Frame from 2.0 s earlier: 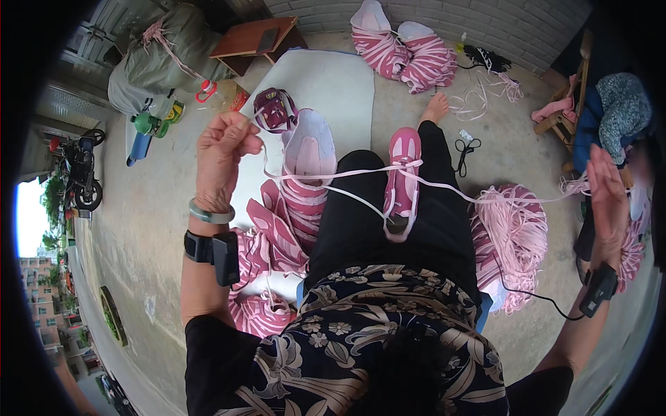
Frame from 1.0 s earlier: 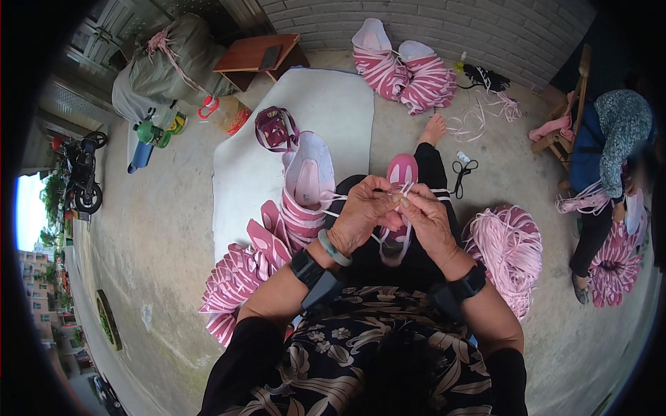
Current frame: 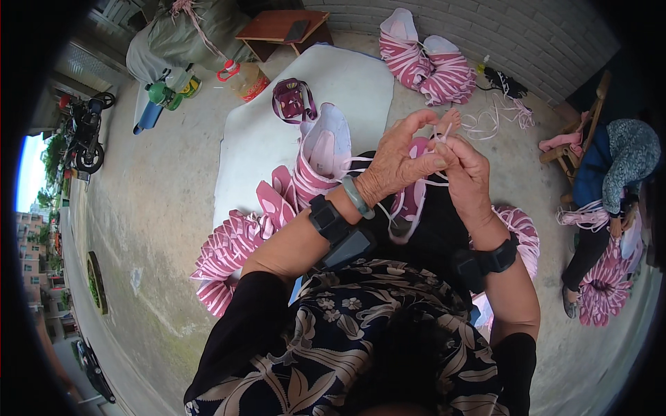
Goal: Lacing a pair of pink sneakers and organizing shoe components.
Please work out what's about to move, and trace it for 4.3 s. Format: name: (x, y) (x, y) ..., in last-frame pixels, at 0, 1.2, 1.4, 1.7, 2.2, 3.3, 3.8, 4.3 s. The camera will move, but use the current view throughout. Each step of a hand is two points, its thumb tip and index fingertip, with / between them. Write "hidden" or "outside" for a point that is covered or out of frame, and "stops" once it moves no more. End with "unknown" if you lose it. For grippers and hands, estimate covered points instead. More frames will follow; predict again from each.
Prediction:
pink sneaker upper: (410, 193) (413, 182) stops
light pink shoelace: (437, 146) (413, 186) (409, 184) (409, 183) (410, 185) (410, 187) (415, 199) (411, 191)
left hand: (442, 154)/(433, 122) (428, 268)/(409, 259) (421, 265)/(402, 257) (423, 265)/(404, 261) (440, 255)/(419, 263) (447, 263)/(429, 267) (442, 274)/(435, 270) (433, 267)/(426, 261)
right hand: (441, 146)/(434, 145) (417, 158)/(434, 170) (403, 154)/(421, 162) (401, 155)/(416, 162) (409, 170)/(409, 168) (422, 166)/(424, 163) (413, 174)/(414, 174) (411, 161)/(415, 164)

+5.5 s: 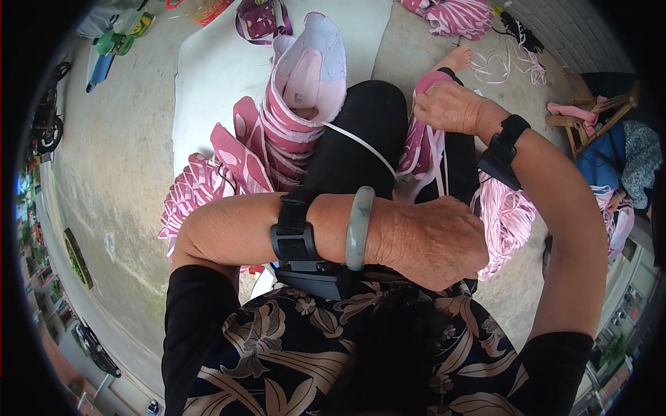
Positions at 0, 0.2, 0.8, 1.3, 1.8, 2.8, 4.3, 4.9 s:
pink sneaker upper: (425, 137) (424, 137) (420, 139) (420, 132) (420, 133) (406, 135) (416, 133) (416, 133)
light pink shoelace: (431, 150) (432, 149) (433, 147) (434, 131) (438, 128) (435, 145) (439, 125) (429, 123)
left hand: (459, 269)/(452, 260) (460, 261)/(452, 251) (490, 296)/(475, 286) (458, 279)/(451, 269) (454, 281)/(451, 273) (489, 312)/(489, 304) (306, 130)/(296, 149) (379, 113)/(389, 91)
right hand: (435, 113)/(426, 109) (428, 110)/(426, 105) (427, 105)/(437, 101) (439, 118)/(443, 111) (447, 123)/(447, 127) (419, 98)/(427, 105) (512, 204)/(511, 200) (464, 157)/(464, 137)

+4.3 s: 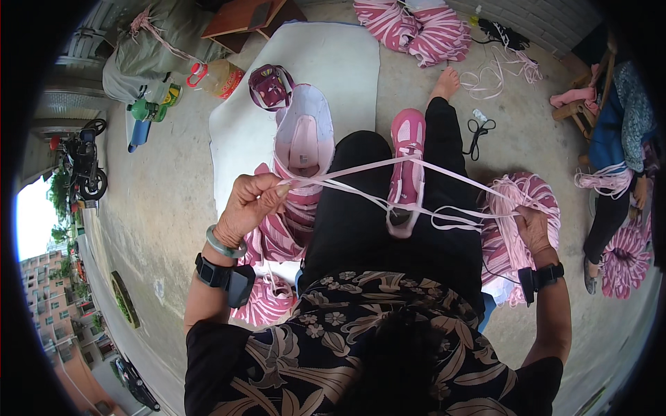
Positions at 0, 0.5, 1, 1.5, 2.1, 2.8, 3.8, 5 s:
left hand: (286, 188)/(285, 202) (358, 161)/(361, 141) (299, 174)/(303, 168) (124, 180)/(122, 181) (346, 189)/(321, 205) (386, 150)/(386, 146) (381, 149)/(380, 152) (390, 151)/(390, 157)
right hand: (518, 215)/(517, 211) (454, 181)/(448, 162) (541, 217)/(541, 209) (473, 78)/(475, 81) (471, 208)/(467, 214) (437, 140)/(433, 141) (428, 158)/(430, 158) (421, 155)/(426, 152)

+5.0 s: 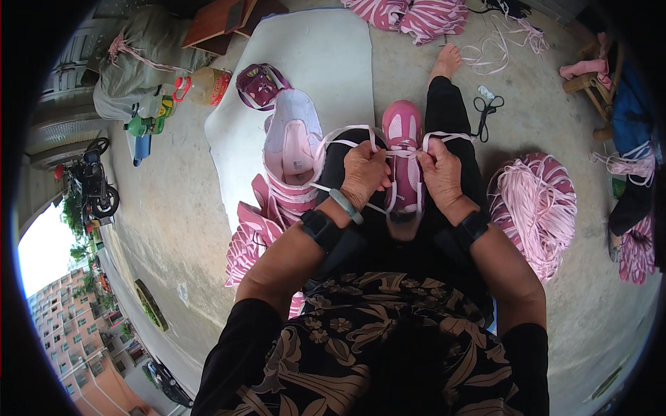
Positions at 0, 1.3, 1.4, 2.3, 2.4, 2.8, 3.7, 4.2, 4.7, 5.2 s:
left hand: (385, 151)/(386, 157) (408, 178)/(388, 148) (407, 178)/(388, 149) (392, 175)/(384, 149) (391, 174)/(385, 149) (389, 171)/(384, 153) (385, 173)/(391, 156) (385, 173)/(380, 148) (389, 156)/(387, 136) (390, 147)/(392, 141)
right hand: (421, 151)/(425, 148) (434, 156)/(429, 147) (435, 156)/(430, 146) (411, 198)/(408, 182) (414, 205)/(409, 186) (430, 191)/(425, 187) (399, 162)/(400, 155) (437, 172)/(440, 170) (523, 228)/(529, 220) (434, 168)/(431, 153)

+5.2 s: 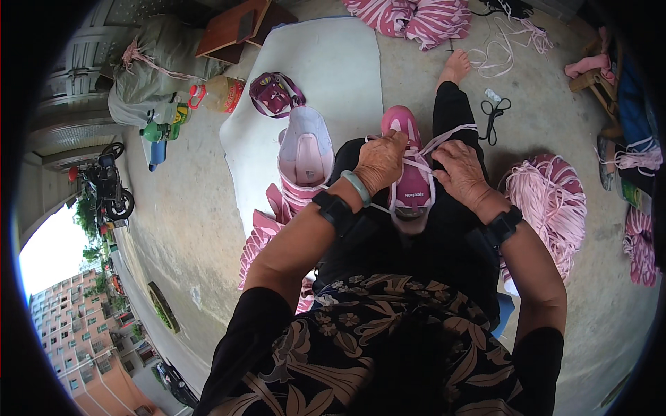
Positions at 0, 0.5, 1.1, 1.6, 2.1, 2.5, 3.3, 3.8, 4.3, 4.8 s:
left hand: (397, 152)/(399, 145) (398, 158)/(394, 147) (402, 155)/(403, 146) (388, 143)/(391, 133) (397, 147)/(400, 141) (400, 155)/(401, 142) (404, 171)/(392, 150) (397, 168)/(389, 158) (409, 167)/(413, 161) (417, 166)/(414, 161)
right hand: (440, 171)/(437, 156) (427, 172)/(434, 169) (429, 166)/(435, 164) (436, 170)/(441, 170) (565, 223)/(567, 220) (567, 230)/(567, 229) (523, 218)/(529, 215) (423, 180)/(428, 148) (429, 178)/(428, 161) (438, 176)/(423, 157)

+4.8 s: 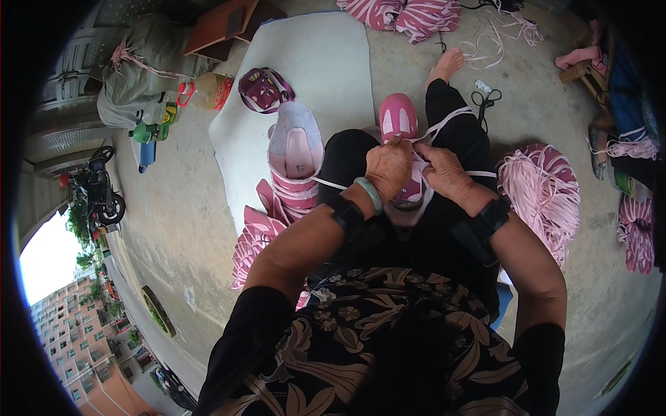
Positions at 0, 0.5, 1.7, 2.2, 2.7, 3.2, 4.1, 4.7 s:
light pink shoelace: (412, 146) (404, 153) (408, 153) (407, 154) (404, 159) (405, 162) (400, 158) (397, 154)
left hand: (409, 156)/(406, 151) (346, 184)/(344, 183) (395, 159)/(398, 139) (393, 162)/(386, 154) (332, 224)/(329, 225) (324, 258)/(322, 259) (272, 194)/(272, 195) (283, 223)/(291, 213)
right hand: (430, 166)/(414, 146) (428, 175)/(433, 141) (434, 161)/(431, 156) (430, 153)/(431, 158) (417, 148)/(420, 155) (412, 149)/(422, 147) (461, 173)/(461, 173) (446, 188)/(457, 185)

